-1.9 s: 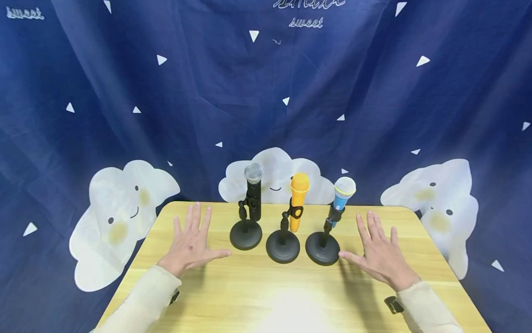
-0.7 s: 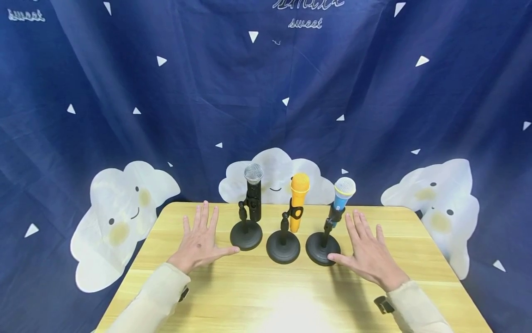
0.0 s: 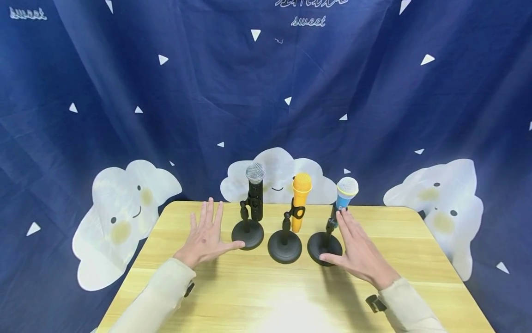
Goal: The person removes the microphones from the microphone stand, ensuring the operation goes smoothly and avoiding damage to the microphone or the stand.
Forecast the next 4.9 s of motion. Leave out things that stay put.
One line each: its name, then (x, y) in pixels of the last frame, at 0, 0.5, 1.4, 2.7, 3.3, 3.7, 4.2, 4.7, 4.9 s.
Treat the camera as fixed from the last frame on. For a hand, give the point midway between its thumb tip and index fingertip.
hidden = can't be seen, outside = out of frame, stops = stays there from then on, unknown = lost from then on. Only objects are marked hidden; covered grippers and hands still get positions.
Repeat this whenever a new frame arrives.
right hand: (328, 235) (325, 232) (317, 227) (297, 218) (284, 215) (281, 212) (275, 210) (273, 207) (272, 205)

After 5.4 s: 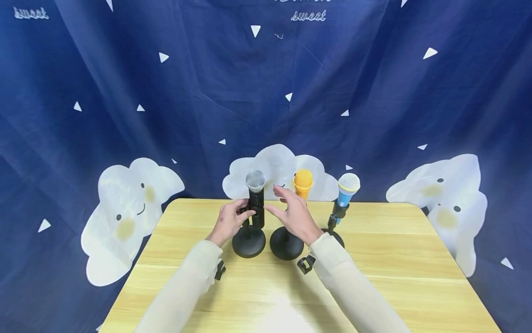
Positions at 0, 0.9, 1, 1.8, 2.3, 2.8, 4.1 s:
right hand: (268, 198) (259, 191) (257, 191) (253, 190) stops

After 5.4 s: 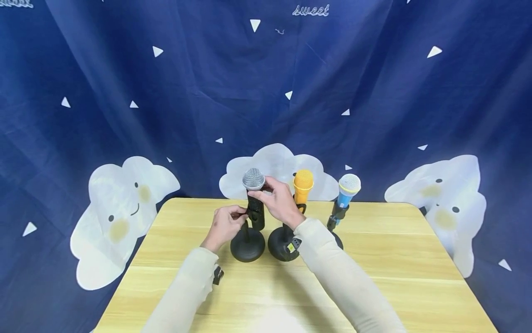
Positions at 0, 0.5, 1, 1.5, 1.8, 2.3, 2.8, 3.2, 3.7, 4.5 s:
black microphone with silver head: (255, 199) (255, 198) (255, 195) (255, 193) (255, 192) (256, 190) (256, 190) stops
right hand: (248, 187) (248, 186) (248, 183) (248, 180) stops

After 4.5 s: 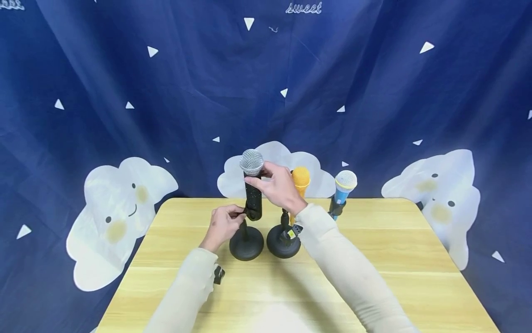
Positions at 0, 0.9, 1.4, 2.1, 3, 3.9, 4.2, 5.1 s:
black microphone with silver head: (253, 184) (253, 181) (254, 180) (254, 178) (254, 177) (255, 174) stops
right hand: (246, 175) (246, 171) (247, 169) (248, 166) (248, 163) (250, 162) (247, 161) (247, 157)

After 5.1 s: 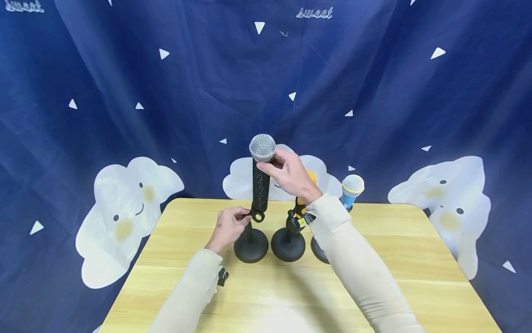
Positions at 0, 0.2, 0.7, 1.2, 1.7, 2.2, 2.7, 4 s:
black microphone with silver head: (262, 173) (261, 172) (261, 171) (264, 170) (265, 169) (268, 170) (270, 182) (265, 209)
right hand: (255, 160) (255, 158) (255, 155) (259, 151) (262, 152) (265, 153) (266, 163) (262, 195)

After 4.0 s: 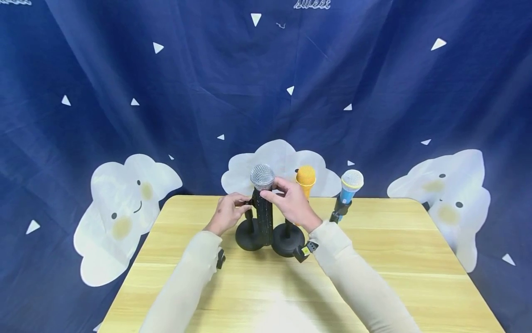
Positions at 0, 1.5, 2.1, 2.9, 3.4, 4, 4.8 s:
black microphone with silver head: (263, 205) (264, 223) (264, 234) (262, 241) (261, 243) (259, 245) (257, 253)
black microphone stand with round base: (250, 225) (253, 218) (253, 214) (254, 208) (254, 208) (254, 206) (254, 201)
left hand: (249, 204) (251, 197) (252, 193) (254, 187) (253, 186) (253, 183) (253, 178)
right hand: (260, 191) (260, 206) (263, 215) (259, 218) (258, 218) (257, 221) (256, 230)

